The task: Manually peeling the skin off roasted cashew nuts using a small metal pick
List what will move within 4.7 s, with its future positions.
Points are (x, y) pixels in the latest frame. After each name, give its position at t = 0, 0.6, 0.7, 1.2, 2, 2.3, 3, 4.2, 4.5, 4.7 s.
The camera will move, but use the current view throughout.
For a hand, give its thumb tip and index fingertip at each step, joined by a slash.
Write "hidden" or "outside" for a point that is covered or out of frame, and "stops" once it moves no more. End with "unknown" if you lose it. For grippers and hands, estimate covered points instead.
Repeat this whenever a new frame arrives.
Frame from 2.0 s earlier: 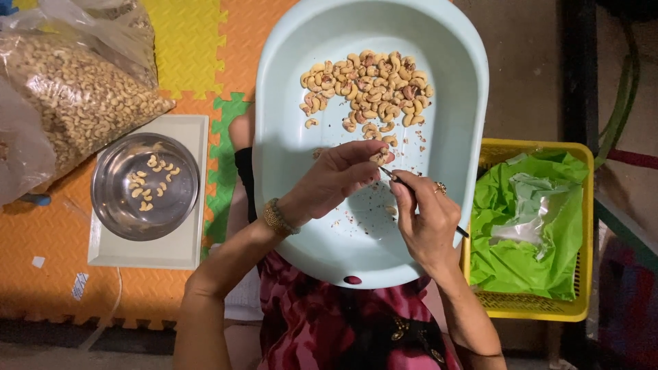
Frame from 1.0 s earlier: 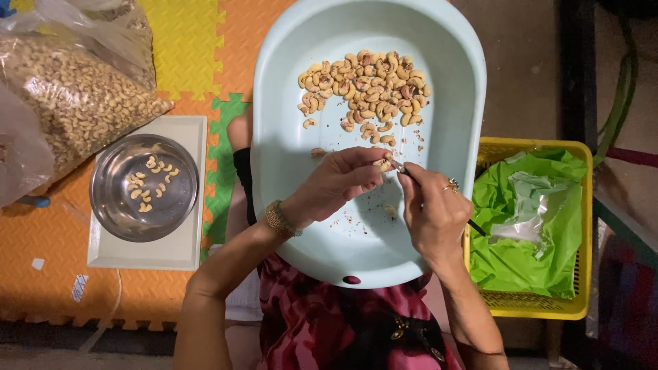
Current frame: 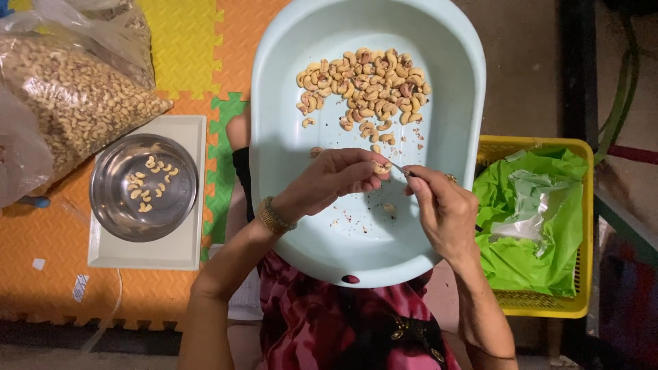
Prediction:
cashew nut: (381, 170) (380, 168) (380, 169) (380, 171) (379, 165) (380, 165) (384, 173) (385, 187) (382, 172) (381, 170)
small metal pick with black handle: (433, 193) (433, 198) (433, 199) (432, 198) (429, 202) (431, 201) (436, 193) (430, 194) (434, 198) (430, 210)
left hand: (370, 166)/(385, 163) (366, 164)/(382, 161) (367, 164)/(381, 161) (368, 162)/(388, 162) (368, 164)/(380, 157) (369, 166)/(380, 156) (375, 175)/(388, 168) (377, 180)/(385, 182) (370, 177)/(380, 164) (373, 181)/(379, 162)
right hand: (416, 178)/(405, 170) (404, 182)/(404, 173) (407, 183)/(405, 174) (414, 179)/(402, 173) (399, 185)/(397, 176) (401, 182)/(401, 173) (409, 173)/(410, 167) (398, 175)/(400, 167) (415, 182)/(410, 174) (407, 190)/(400, 182)

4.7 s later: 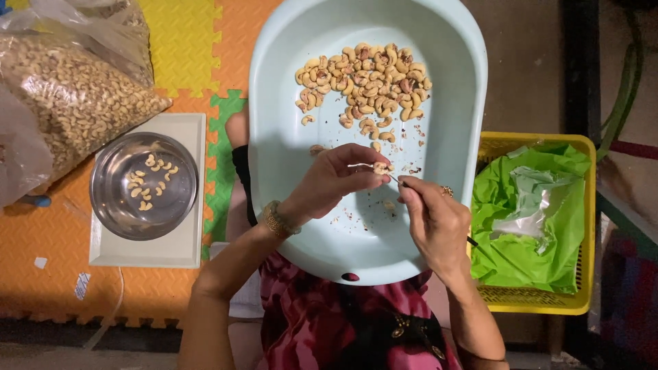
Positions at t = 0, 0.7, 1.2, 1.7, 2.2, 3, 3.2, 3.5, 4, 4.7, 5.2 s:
small metal pick with black handle: (432, 209) (434, 207) (431, 207) (425, 202) (427, 210) (431, 211) (435, 211) (439, 212) stops

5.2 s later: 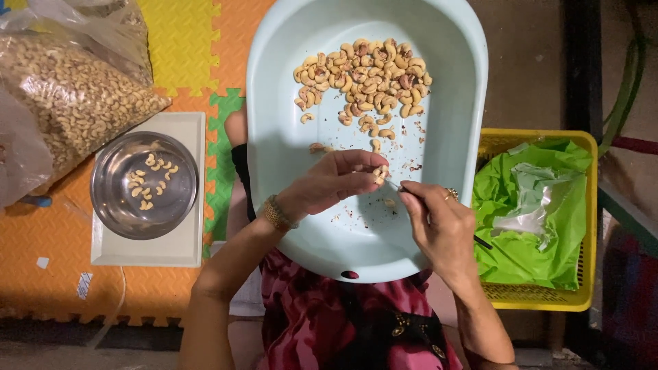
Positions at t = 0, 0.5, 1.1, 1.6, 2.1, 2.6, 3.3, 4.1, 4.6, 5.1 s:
left hand: (367, 182)/(380, 165) (371, 182)/(379, 166) (363, 180)/(373, 169) (368, 179)/(380, 168) (364, 182)/(376, 166) (373, 196)/(385, 178) (371, 190)/(382, 169) (371, 185)/(381, 165) (364, 179)/(378, 165) (368, 183)/(376, 161)

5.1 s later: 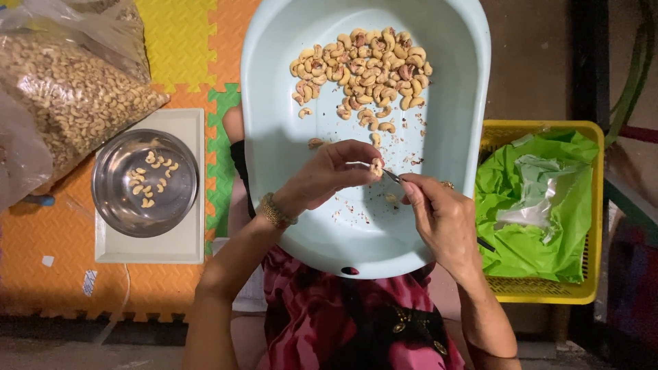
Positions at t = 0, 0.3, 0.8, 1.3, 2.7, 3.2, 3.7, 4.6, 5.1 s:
right hand: (408, 183)/(399, 178) (406, 183)/(398, 177) (405, 183)/(397, 175) (401, 181)/(395, 171) (398, 180)/(395, 171) (396, 178)/(395, 172) (396, 175)/(390, 169) (404, 179)/(400, 174) (403, 181)/(399, 174)

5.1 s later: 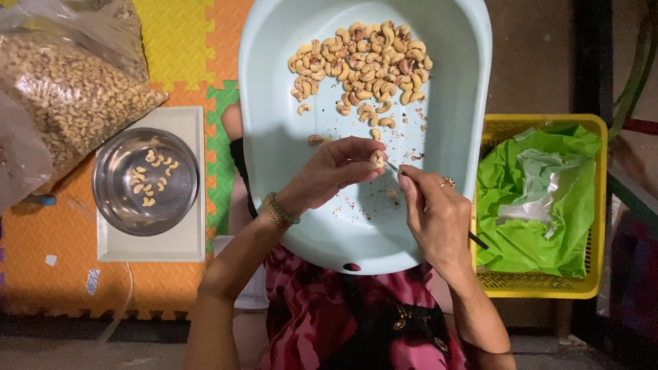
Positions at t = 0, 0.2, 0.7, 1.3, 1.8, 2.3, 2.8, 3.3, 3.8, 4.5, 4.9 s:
left hand: (368, 169)/(379, 148) (368, 168)/(377, 148) (373, 169)/(378, 148) (374, 163)/(373, 144) (373, 158)/(371, 141) (373, 157)/(374, 140) (364, 150)/(378, 145) (366, 148)/(379, 145) (371, 156)/(381, 148) stops
right hand: (403, 179)/(400, 172) (400, 179)/(394, 170) (397, 182)/(393, 171) (392, 175)/(395, 170) (397, 170)/(401, 167) (395, 169)/(396, 165) (407, 170)/(408, 167) (408, 174)/(409, 169) (409, 170)/(407, 164) (402, 168)/(401, 162) (404, 165)/(405, 162)

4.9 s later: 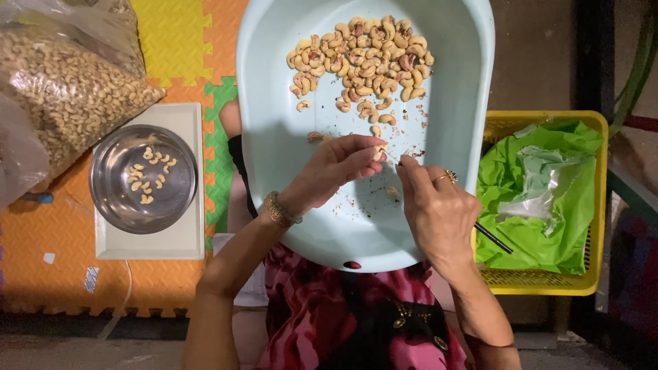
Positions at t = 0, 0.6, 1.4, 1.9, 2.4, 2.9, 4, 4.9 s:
cashew nut: (378, 153) (378, 155) (386, 170) (385, 167) (380, 161) stops
small metal pick with black handle: (448, 203) (447, 207) (433, 186) (438, 180) (432, 191) (414, 197) (416, 198) (414, 206)
left hand: (369, 153)/(380, 150) (368, 153)/(379, 154) (377, 172)/(387, 162) (374, 171)/(387, 159) (374, 172)/(384, 152) (376, 172)/(384, 151) (373, 168)/(380, 142) (374, 169)/(375, 152)
right hand: (404, 165)/(405, 162) (401, 169)/(402, 169) (400, 180)/(410, 159) (408, 168)/(407, 178) (415, 175)/(403, 168) (398, 181)/(391, 169) (397, 179)/(395, 168) (390, 180)/(391, 172)

